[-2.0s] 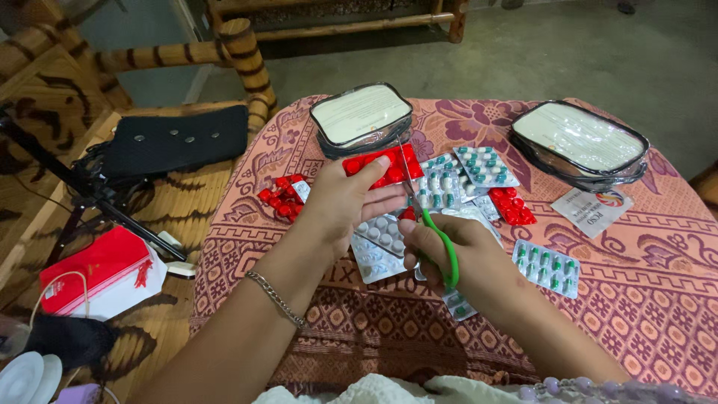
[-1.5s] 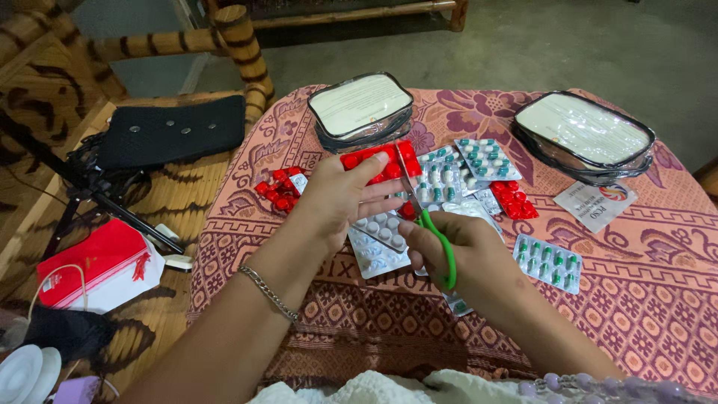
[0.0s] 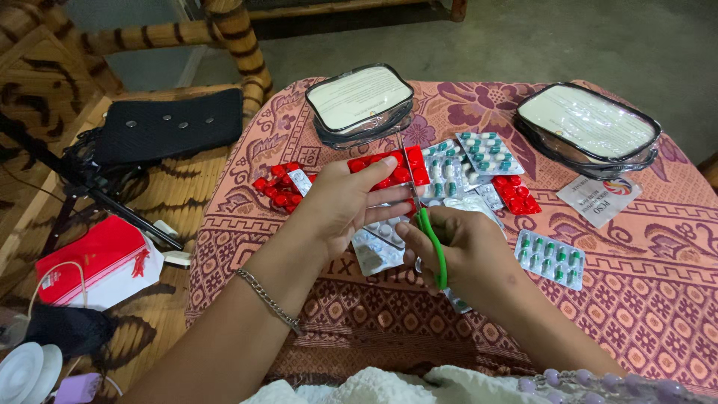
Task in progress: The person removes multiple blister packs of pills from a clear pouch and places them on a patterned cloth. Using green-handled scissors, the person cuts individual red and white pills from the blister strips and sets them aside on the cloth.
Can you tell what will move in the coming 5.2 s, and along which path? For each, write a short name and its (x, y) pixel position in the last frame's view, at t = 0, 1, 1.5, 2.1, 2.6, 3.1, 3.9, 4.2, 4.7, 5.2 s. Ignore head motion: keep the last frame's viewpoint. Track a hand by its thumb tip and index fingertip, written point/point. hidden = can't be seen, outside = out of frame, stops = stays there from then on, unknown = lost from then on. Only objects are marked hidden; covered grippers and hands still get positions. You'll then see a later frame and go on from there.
red blister strip: (387, 169) (366, 151) (378, 156) (380, 157) (380, 160) (382, 162) (395, 168) (398, 171) (392, 172) (364, 161)
left hand: (392, 159)/(400, 167) (355, 137)/(372, 145) (371, 145)/(373, 154) (371, 148)/(374, 155) (372, 150)/(377, 158) (373, 151)/(382, 158) (386, 155)/(392, 167) (391, 157)/(400, 163) (390, 157)/(393, 170) (353, 145)/(364, 135)
right hand: (400, 229)/(410, 255) (408, 224)/(424, 264) (404, 224)/(415, 262) (402, 220)/(413, 257) (401, 222)/(416, 259) (400, 231)/(420, 261) (408, 227)/(420, 254) (410, 220)/(416, 246) (404, 221)/(411, 244) (403, 221)/(412, 250)

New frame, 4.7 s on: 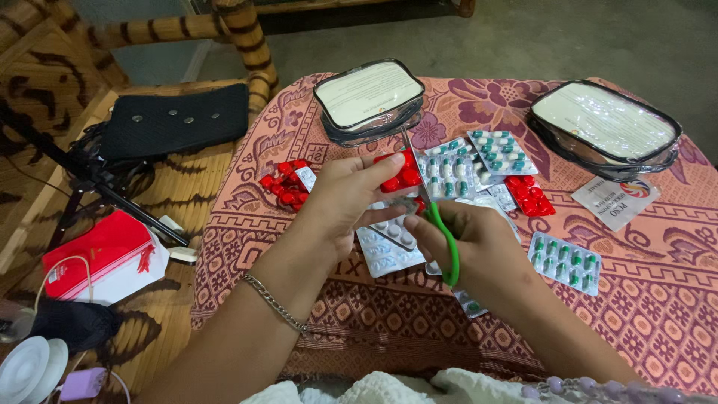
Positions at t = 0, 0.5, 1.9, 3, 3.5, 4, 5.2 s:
green-handled scissors: (431, 205) (427, 209) (446, 190) (426, 190) (424, 193) (430, 192) (430, 200)
red blister strip: (397, 172) (369, 161) (352, 110) (393, 134) (392, 132) (400, 140) (409, 155)
left hand: (395, 157)/(398, 170) (358, 144)/(369, 134) (344, 112)/(344, 131) (381, 134)/(385, 148) (378, 130)/(384, 145) (386, 139)/(391, 153) (395, 154)/(401, 163)
right hand: (409, 222)/(416, 245) (408, 222)/(417, 251) (426, 208)/(434, 227) (409, 200)/(412, 235) (404, 210)/(424, 243) (410, 209)/(430, 242) (406, 224)/(421, 245)

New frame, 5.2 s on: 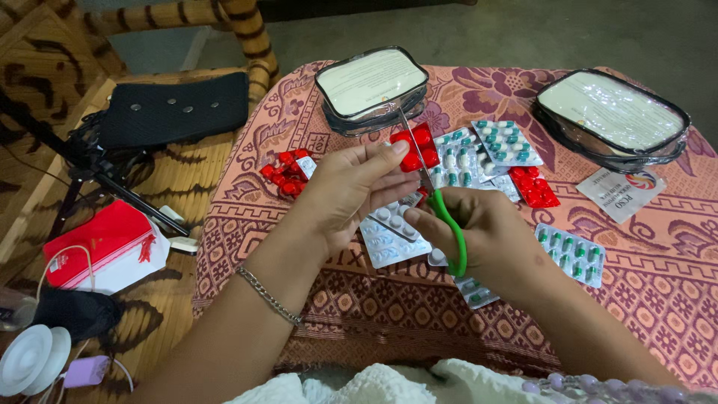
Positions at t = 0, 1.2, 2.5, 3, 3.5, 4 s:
green-handled scissors: (433, 194) (441, 165) (491, 146) (349, 117) (324, 134) (331, 138)
red blister strip: (413, 148) (345, 154) hidden hidden hidden hidden
small red blister piece: hidden (422, 189) (443, 169) (332, 146) hidden hidden
small red blister piece: (392, 167) (392, 167) (373, 142) hidden hidden hidden
left hand: (399, 146)/(404, 156) (346, 166)/(350, 157) (374, 154)/(360, 160) (301, 163)/(284, 172) (274, 166)/(260, 159) (287, 169)/(276, 163)
right hand: (409, 218)/(423, 240) (433, 202)/(452, 177) (454, 179)/(466, 179) (337, 158)/(355, 145) (326, 170)/(345, 158) (332, 172)/(344, 161)

